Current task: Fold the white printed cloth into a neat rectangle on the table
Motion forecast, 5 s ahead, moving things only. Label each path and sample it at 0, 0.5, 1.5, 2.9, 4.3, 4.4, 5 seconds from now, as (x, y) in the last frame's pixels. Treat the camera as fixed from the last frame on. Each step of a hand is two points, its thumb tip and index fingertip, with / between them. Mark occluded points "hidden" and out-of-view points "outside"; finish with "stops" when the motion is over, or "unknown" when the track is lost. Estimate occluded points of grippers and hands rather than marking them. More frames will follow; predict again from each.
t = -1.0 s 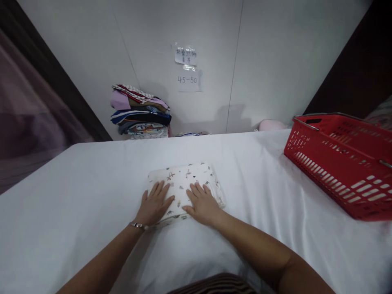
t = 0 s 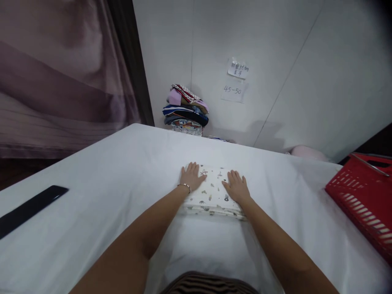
white printed cloth: (213, 189) (213, 189) (214, 186) (212, 188) (212, 187) (213, 187) (200, 184)
left hand: (207, 173)/(200, 164) (206, 175)/(200, 165) (204, 206)/(207, 201) (215, 215)/(220, 200) (194, 185)/(183, 177) (194, 186)/(184, 181) (185, 169)/(178, 165)
right hand: (224, 181)/(229, 172) (218, 185)/(221, 174) (226, 209)/(221, 203) (228, 208)/(223, 198) (239, 191)/(244, 179) (239, 193)/(244, 180) (231, 176)/(233, 171)

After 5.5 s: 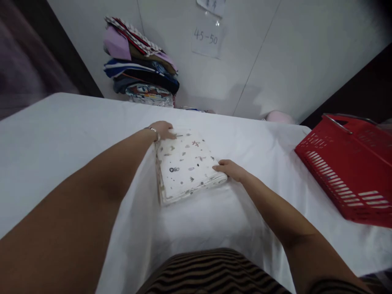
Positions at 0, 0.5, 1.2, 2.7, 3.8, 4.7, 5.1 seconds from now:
left hand: (175, 139)/(171, 132) (177, 164)/(176, 158) (182, 191)/(181, 191) (178, 196)/(179, 190) (178, 196)/(179, 189) (177, 196)/(178, 191) (178, 197)/(178, 193)
right hand: (213, 167)/(215, 169) (223, 175)/(220, 175) (219, 182)/(214, 182) (222, 185)/(218, 179) (221, 184)/(216, 172) (224, 183)/(217, 174) (224, 183)/(217, 176)

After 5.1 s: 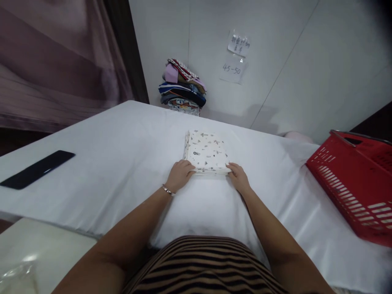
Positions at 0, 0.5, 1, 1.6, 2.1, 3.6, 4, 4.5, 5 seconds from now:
left hand: (194, 171)/(194, 170) (192, 170)/(190, 169) (182, 165)/(182, 169) (183, 170)/(181, 173) (182, 170)/(182, 173) (179, 169)/(180, 171) (181, 171)/(183, 170) stops
right hand: (231, 173)/(226, 166) (225, 174)/(221, 164) (204, 171)/(201, 166) (188, 171)/(187, 170) (188, 170)/(188, 170) (186, 170)/(184, 171) (188, 167)/(186, 169) (185, 172)/(185, 169) (188, 171)/(184, 169)

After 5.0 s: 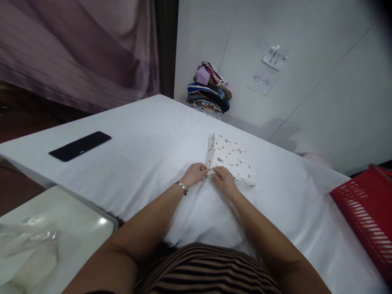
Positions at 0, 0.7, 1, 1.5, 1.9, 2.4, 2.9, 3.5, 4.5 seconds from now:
left hand: (208, 171)/(208, 171) (207, 172)/(207, 169) (206, 172)/(208, 168) (211, 175)/(206, 180) (208, 175)/(207, 180) (211, 177)/(209, 179) (210, 172)/(205, 180) (207, 177)/(205, 182) (212, 143)/(211, 147)
right hand: (213, 174)/(210, 172) (210, 174)/(210, 172) (210, 174)/(210, 172) (214, 171)/(214, 170) (215, 172)/(214, 171) (213, 176)/(212, 174) (217, 179)/(210, 176) (235, 168)/(235, 161) (213, 184)/(211, 167)

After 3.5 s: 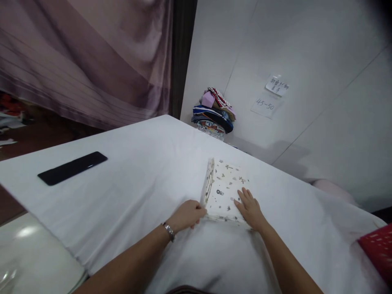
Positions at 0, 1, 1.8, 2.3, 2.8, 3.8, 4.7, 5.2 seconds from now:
left hand: (203, 213)/(200, 219) (212, 170)/(211, 173) (216, 171)/(211, 171) (215, 169)/(212, 170) (216, 177)/(213, 182) (211, 171)/(212, 177) (216, 168)/(211, 169) (211, 169)/(209, 170)
right hand: (237, 201)/(238, 191) (210, 222)/(209, 199) stops

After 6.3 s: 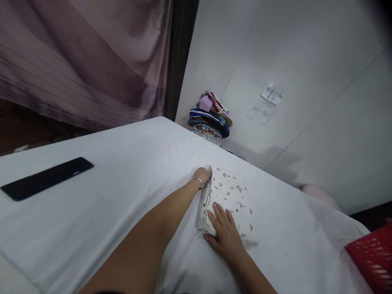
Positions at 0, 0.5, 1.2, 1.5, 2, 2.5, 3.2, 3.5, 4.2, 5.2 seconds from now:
left hand: (210, 173)/(207, 176) (208, 174)/(207, 174) (210, 177)/(208, 181) (212, 176)/(209, 179) (209, 177)/(208, 181) (213, 177)/(208, 181) (211, 185)/(208, 185) (213, 191)/(209, 190) (212, 188)/(209, 191) (214, 174)/(208, 178)

